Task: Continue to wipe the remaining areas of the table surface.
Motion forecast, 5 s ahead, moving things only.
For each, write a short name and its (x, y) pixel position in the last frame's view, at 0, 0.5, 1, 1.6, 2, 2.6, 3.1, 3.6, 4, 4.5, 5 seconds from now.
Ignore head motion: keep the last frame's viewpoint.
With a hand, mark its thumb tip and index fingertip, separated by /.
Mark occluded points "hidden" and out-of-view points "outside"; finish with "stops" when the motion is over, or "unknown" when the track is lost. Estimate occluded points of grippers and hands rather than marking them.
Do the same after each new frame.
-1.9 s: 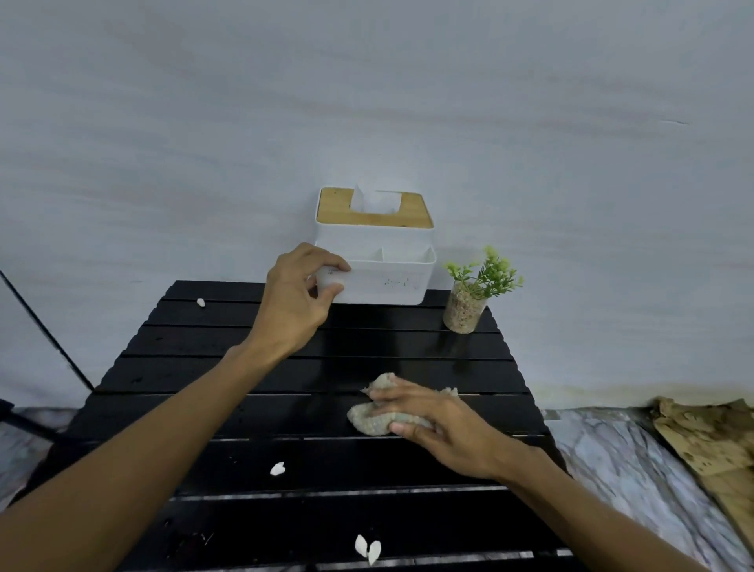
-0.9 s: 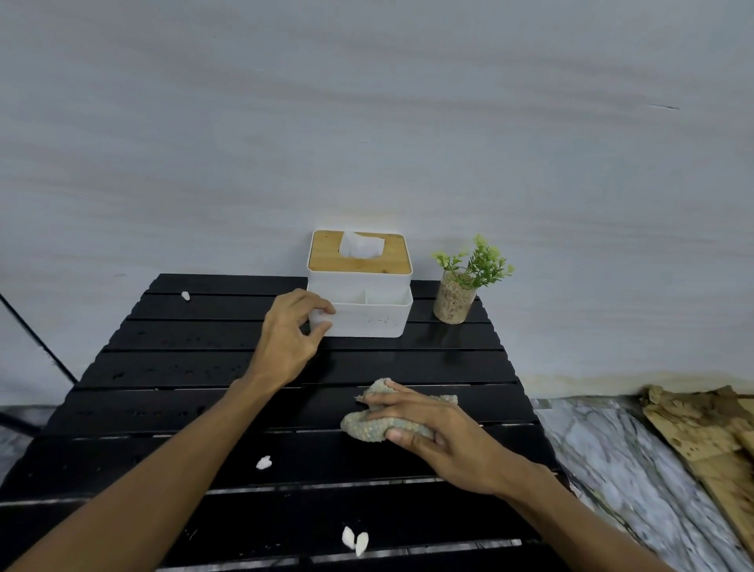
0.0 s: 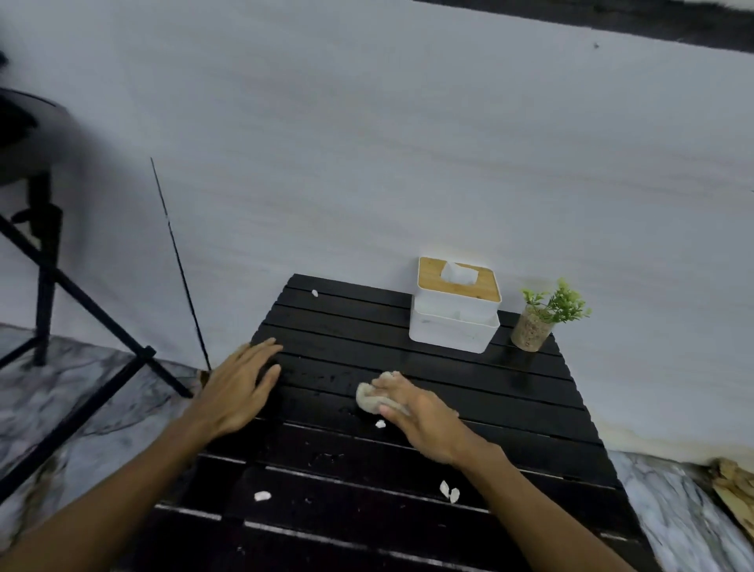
beige wiping cloth: (379, 396) (366, 329) (377, 321) (333, 295) (303, 325) (309, 293) (287, 352) (294, 332) (315, 374) (334, 373) (347, 343)
small white scrap: (315, 292) (315, 292) (315, 292) (302, 312) (290, 330) (314, 385) stops
left hand: (279, 368)/(280, 351) (268, 380)/(272, 354) (270, 380)/(271, 353) (272, 379)/(271, 354) (270, 378)/(270, 348) (269, 379)/(271, 353) (270, 381)/(262, 367) (266, 389)/(258, 374) (265, 388)/(258, 371) (298, 393)/(303, 380) (314, 309)/(314, 308)
right hand: (381, 410)/(370, 391) (353, 325)/(356, 323) (384, 287)/(379, 301) (311, 284)/(315, 286) (303, 324)/(291, 327) (285, 290)/(288, 283) (289, 358)/(277, 358) (291, 347)/(283, 337) (317, 392)/(305, 369) (353, 408)/(363, 397) (378, 328)/(373, 333)

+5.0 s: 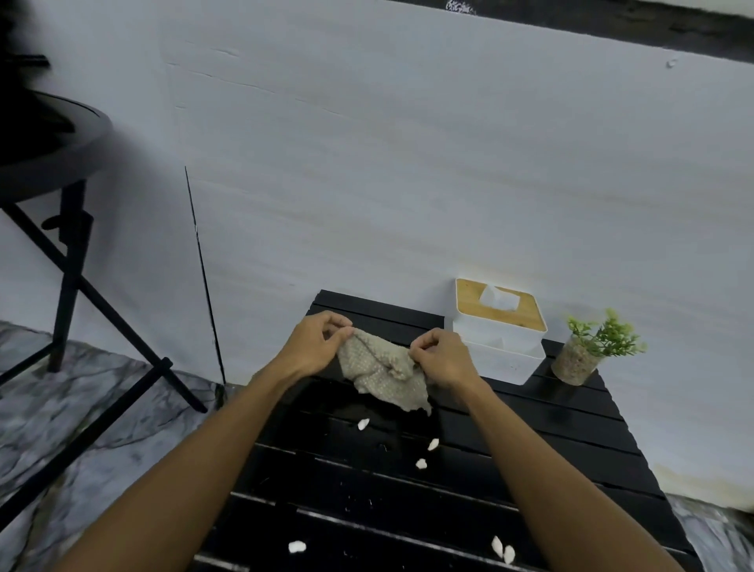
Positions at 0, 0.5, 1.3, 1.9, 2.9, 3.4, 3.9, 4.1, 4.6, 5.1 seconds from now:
beige wiping cloth: (384, 370) (368, 365) (376, 351) (349, 390) (448, 409) (423, 450) (398, 528) (469, 467) (521, 490) (505, 537)
small white scrap: (509, 554) (509, 554) (509, 554) (509, 554) (509, 554) (509, 554) (509, 554) (509, 554) (509, 554) outside
left hand: (350, 332)/(349, 331) (348, 334)/(340, 327) (281, 429)/(280, 389) (251, 430)/(247, 378) (277, 448)/(283, 402) (278, 480)/(293, 433) (278, 498)/(292, 444) (274, 499)/(290, 447) (268, 500)/(286, 455) (261, 506)/(284, 464)
right hand: (415, 355)/(412, 360) (358, 376)/(348, 346) (359, 343)/(359, 339) (330, 364)/(315, 365) (437, 392)/(427, 392) (416, 432)/(401, 418) (388, 509)/(366, 503) (458, 445)/(445, 440) (512, 453)/(496, 450) outside/(499, 520)

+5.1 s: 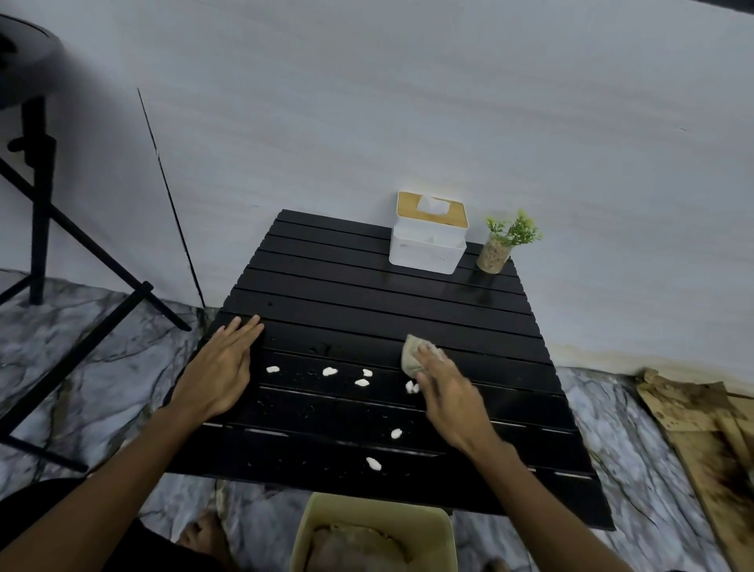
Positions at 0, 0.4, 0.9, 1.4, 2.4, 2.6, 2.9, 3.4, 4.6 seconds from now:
beige wiping cloth: (421, 359) (471, 389) (394, 398) (342, 328) (253, 327) (299, 288) (233, 293) (215, 327) (184, 437)
small white scrap: (409, 387) (409, 387) (369, 403) hidden hidden hidden hidden hidden hidden
small white scrap: (416, 388) (387, 411) hidden hidden hidden hidden hidden hidden hidden
left hand: (243, 352)/(258, 326) (242, 354)/(257, 328) (242, 354)/(258, 328) (241, 355)/(257, 328) (229, 341)/(226, 309) (220, 338)/(217, 305) (209, 342)/(204, 304) (189, 337)/(193, 305) (184, 313)/(216, 327)
right hand: (420, 377)/(418, 350) (473, 383)/(462, 370) (383, 420)/(389, 401) (344, 340)/(339, 321) (265, 334)/(248, 327) (293, 266)/(285, 260) (238, 301)/(228, 291) (225, 326)/(227, 318) (209, 417)/(197, 424)

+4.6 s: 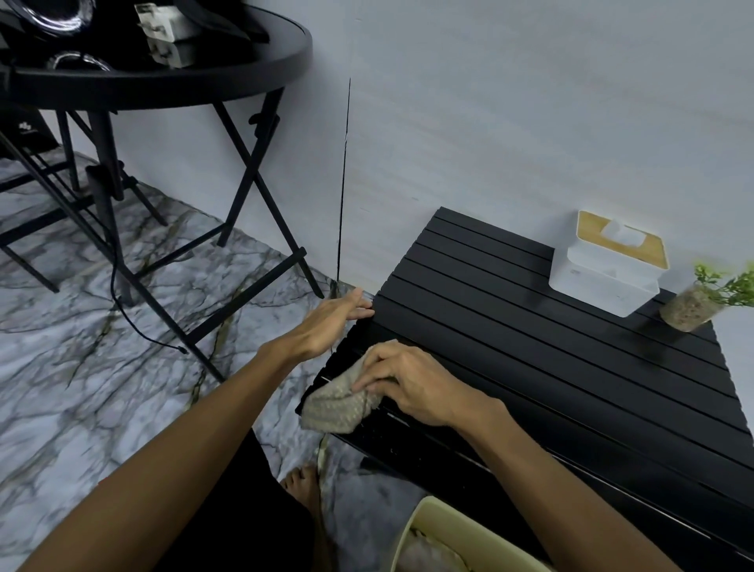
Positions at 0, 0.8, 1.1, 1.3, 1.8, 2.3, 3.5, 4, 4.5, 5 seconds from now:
beige wiping cloth: (341, 402) (339, 386) (334, 410) (365, 441) (393, 422) (454, 374) (496, 439) (475, 440) (474, 437) (493, 507)
left hand: (361, 289)/(374, 308) (357, 299)/(373, 308) (358, 299)/(373, 309) (358, 301)/(372, 307) (359, 306)/(376, 305) (364, 311)/(375, 310) (417, 359)/(417, 338) stops
right hand: (364, 392)/(352, 394) (358, 379)/(346, 366) (355, 420)/(332, 404) (392, 439)/(367, 434) (413, 430)/(392, 420) (465, 366)/(448, 358) (495, 436)/(484, 429) (476, 453)/(459, 428) (471, 453)/(459, 423) (494, 511)/(480, 500)

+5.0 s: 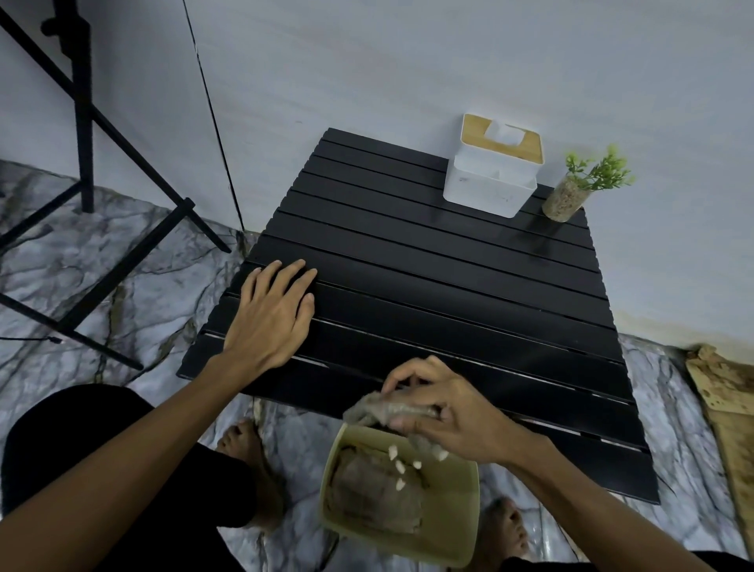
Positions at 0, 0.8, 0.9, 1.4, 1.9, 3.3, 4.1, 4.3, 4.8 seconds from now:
beige wiping cloth: (389, 415) (404, 408) (444, 357) (435, 325) (501, 320) (283, 238) (267, 394) (354, 385) (567, 373)
left hand: (308, 299)/(309, 276) (310, 301)/(310, 279) (309, 301)/(310, 278) (309, 301)/(310, 278) (309, 302)/(310, 278) (234, 263)/(231, 236) (247, 267)/(271, 258) (302, 294)/(304, 270) (396, 331)/(394, 296)
right hand: (389, 418)/(378, 412) (408, 408)/(396, 381) (451, 354)/(444, 337) (431, 346)/(436, 332) (502, 336)/(510, 320) (300, 257)/(291, 237) (285, 402)/(265, 376) (368, 403)/(357, 373) (566, 398)/(576, 380)

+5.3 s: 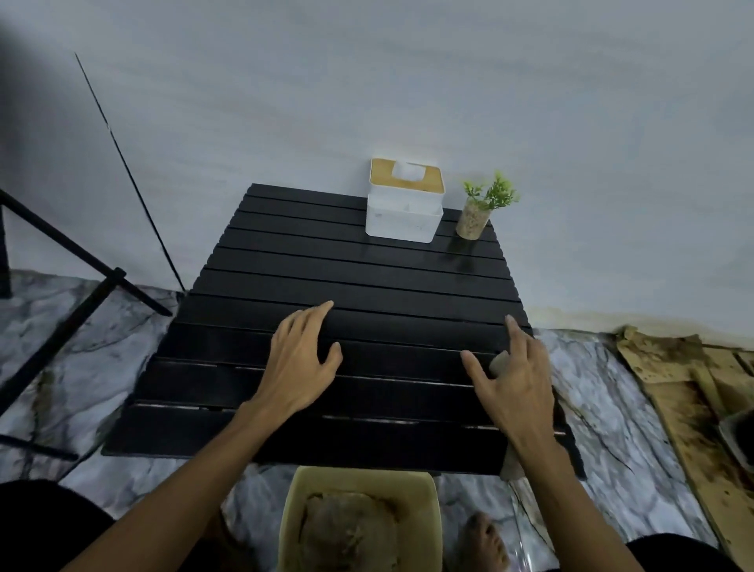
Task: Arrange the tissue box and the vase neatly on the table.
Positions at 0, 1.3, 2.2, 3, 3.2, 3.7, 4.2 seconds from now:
white tissue box with wooden lid: (405, 200) (403, 193) (323, 147) (319, 177) (322, 182) stops
left hand: (338, 346)/(328, 305) (390, 227)/(374, 175) (315, 198)/(285, 138) (306, 211)/(290, 164) (313, 213)/(296, 168) (318, 216)/(296, 166) (353, 237)/(339, 205)
right hand: (466, 358)/(511, 324) (403, 233)/(433, 186) (334, 205)/(362, 150) (325, 215)/(355, 177) (330, 217)/(358, 179) (331, 215)/(361, 174) (454, 224)/(482, 220)

